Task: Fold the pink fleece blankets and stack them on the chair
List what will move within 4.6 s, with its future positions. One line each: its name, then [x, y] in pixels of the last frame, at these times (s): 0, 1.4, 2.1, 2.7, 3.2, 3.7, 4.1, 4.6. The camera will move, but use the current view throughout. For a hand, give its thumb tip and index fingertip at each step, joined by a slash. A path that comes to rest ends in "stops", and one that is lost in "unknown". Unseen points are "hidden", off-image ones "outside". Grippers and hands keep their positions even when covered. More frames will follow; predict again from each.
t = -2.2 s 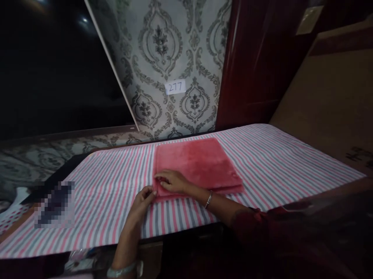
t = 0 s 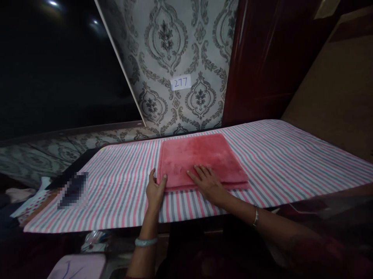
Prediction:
pink fleece blanket: [199, 161] [199, 161] [196, 162] [198, 129] [203, 169] [205, 167] [205, 164] [202, 168]
left hand: [165, 175]/[154, 170] [165, 180]/[157, 172] [157, 178]/[152, 170] [165, 158]/[162, 155] [173, 157]/[173, 161] [176, 157]/[170, 155] [178, 201]/[172, 183] [174, 194]/[177, 186]
right hand: [199, 184]/[187, 172] [201, 184]/[186, 178] [198, 181]/[186, 174] [198, 99]/[194, 99] [223, 148]/[217, 155] [222, 150]/[221, 150] [237, 167]/[236, 156] [198, 210]/[186, 199]

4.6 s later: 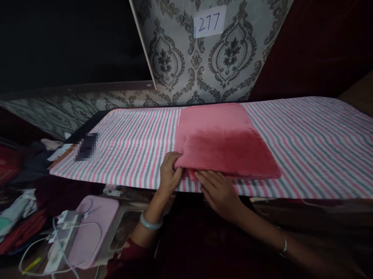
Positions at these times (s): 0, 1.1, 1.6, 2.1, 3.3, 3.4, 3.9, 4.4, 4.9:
pink fleece blanket: [220, 143] [218, 141] [218, 141] [217, 138] [209, 146] [209, 146] [207, 145] [204, 144] [210, 145]
left hand: [180, 166]/[184, 158] [174, 170]/[178, 164] [175, 171]/[182, 168] [183, 172]/[187, 167] [200, 170]/[204, 168] [201, 169]/[204, 168] [200, 172]/[205, 169] [199, 175]/[206, 168] [199, 175]/[205, 165]

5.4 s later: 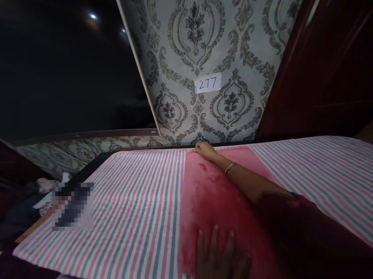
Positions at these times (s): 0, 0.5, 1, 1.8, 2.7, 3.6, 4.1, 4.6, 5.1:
pink fleece blanket: [224, 203] [225, 204] [223, 202] [233, 208] [233, 208] [233, 210] [237, 214] [241, 220] [243, 218]
left hand: [244, 254]/[247, 252] [246, 251]/[245, 253] [249, 253]/[242, 247] [236, 262]/[246, 248] [215, 160]/[208, 152] [194, 169]/[191, 161] [189, 184]/[184, 177] [194, 188]/[184, 173] [195, 177]/[186, 167]
right hand: [194, 151]/[195, 152] [187, 154]/[191, 156] [186, 158]/[187, 158] [206, 175]/[203, 161] [230, 156]/[232, 150] [254, 168]/[256, 159] [266, 187]/[268, 171] [277, 186]/[257, 184] [277, 184]/[257, 178]

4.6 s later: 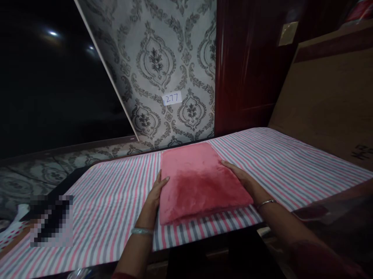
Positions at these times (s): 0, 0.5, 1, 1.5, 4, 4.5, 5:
left hand: [169, 176]/[162, 169] [170, 168]/[164, 164] stops
right hand: [220, 161]/[212, 165] [219, 160]/[212, 161] [219, 159]/[217, 153] [218, 162]/[215, 153] unknown

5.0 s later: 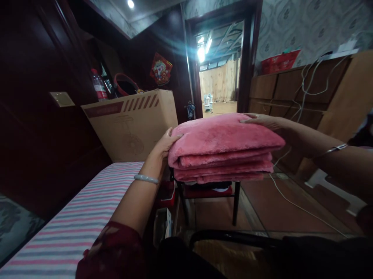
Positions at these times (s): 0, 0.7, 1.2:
left hand: [184, 132]/[172, 125] [174, 169]/[164, 155] outside
right hand: [240, 119]/[235, 117] [187, 195]/[170, 185] unknown

